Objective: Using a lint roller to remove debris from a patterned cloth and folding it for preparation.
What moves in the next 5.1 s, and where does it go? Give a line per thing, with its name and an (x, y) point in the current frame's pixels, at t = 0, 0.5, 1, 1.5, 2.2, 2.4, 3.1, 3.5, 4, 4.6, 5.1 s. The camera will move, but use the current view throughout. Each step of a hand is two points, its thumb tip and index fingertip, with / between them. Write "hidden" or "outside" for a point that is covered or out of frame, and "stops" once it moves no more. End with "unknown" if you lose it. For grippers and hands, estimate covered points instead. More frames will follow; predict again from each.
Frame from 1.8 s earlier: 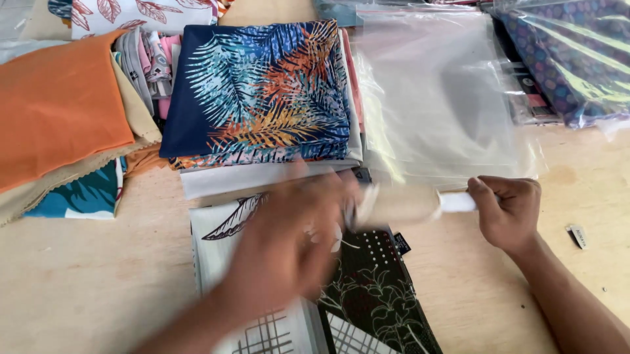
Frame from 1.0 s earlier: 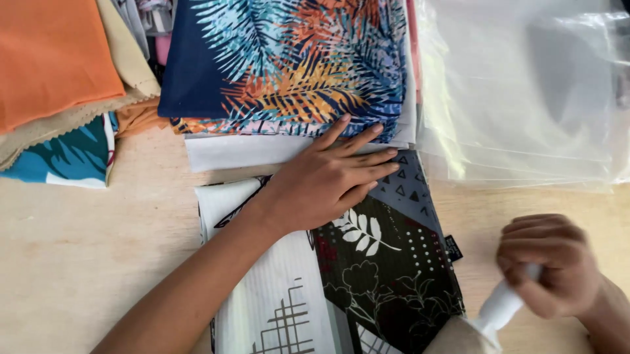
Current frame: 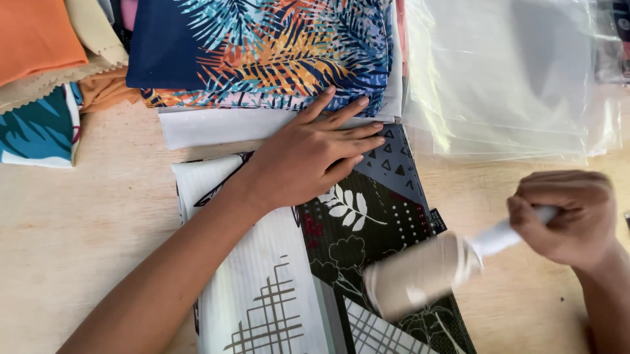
lint roller with white handle: (446, 263) (474, 311) (474, 314) (446, 267) (474, 308) (443, 275) (467, 282) (445, 242) (461, 269) (471, 268) (467, 294)
right hand: (506, 213)/(517, 243) (523, 220)/(534, 245) (530, 225)/(531, 242) (519, 216)/(523, 235) (515, 218)/(521, 239) (513, 211)/(515, 232) (522, 211)/(527, 233) (518, 197)/(535, 226) (517, 200)/(524, 225) (537, 201)/(531, 221) (510, 199)/(533, 228)

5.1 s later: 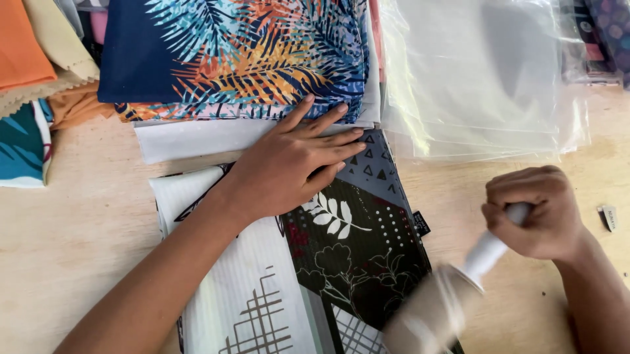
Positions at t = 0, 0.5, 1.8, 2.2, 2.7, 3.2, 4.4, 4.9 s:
lint roller with white handle: (450, 295) (424, 232) (429, 263) (450, 302) (430, 263) (431, 257) (425, 255) (456, 303)
right hand: (486, 199)/(510, 227) (488, 192)/(495, 216) (501, 202)/(502, 225) (501, 204)/(510, 229) (498, 202)/(508, 225) (486, 197)/(496, 223) (487, 198)/(498, 226) (489, 202)/(508, 232)

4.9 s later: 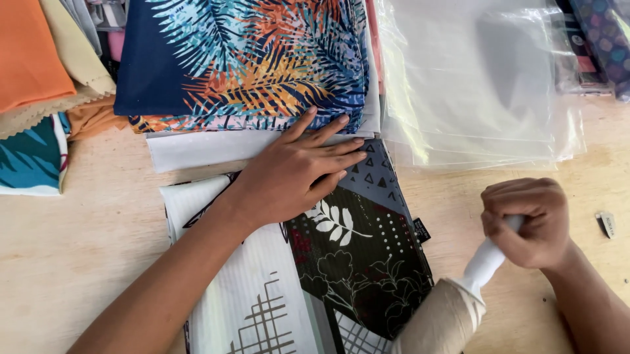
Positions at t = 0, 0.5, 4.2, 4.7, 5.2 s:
lint roller with white handle: (455, 308) (428, 276) (409, 196) (316, 214) (277, 42)
left hand: (342, 173)/(365, 153) (343, 174)/(366, 155) (414, 353)/(442, 331) unknown
right hand: (486, 209)/(504, 238) (481, 199)/(499, 230) (493, 172)/(497, 219) (387, 162)/(397, 201) (383, 33)/(394, 82)

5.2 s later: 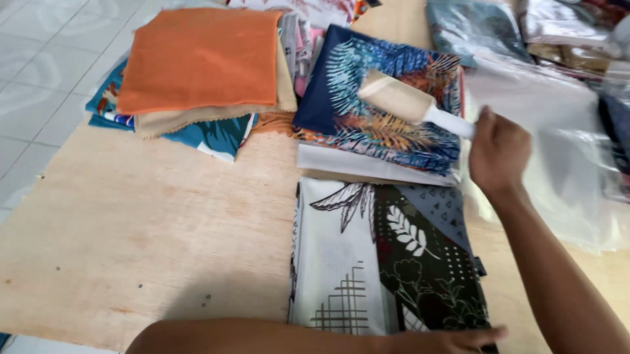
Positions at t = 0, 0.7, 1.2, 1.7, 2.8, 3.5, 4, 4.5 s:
lint roller with white handle: (416, 106) (432, 112) (432, 112) (432, 112) (432, 112) (432, 112) (420, 175) (374, 275)
folded dark green and white patterned cloth: (384, 270) (380, 284) (379, 279) (437, 225) (398, 263) (403, 263) stops
right hand: (484, 117)/(482, 148) (426, 226)/(406, 184) (422, 222)/(422, 200) (576, 197)/(559, 184) outside (452, 124)/(454, 106) (440, 204)/(453, 181) (411, 294)/(395, 267)

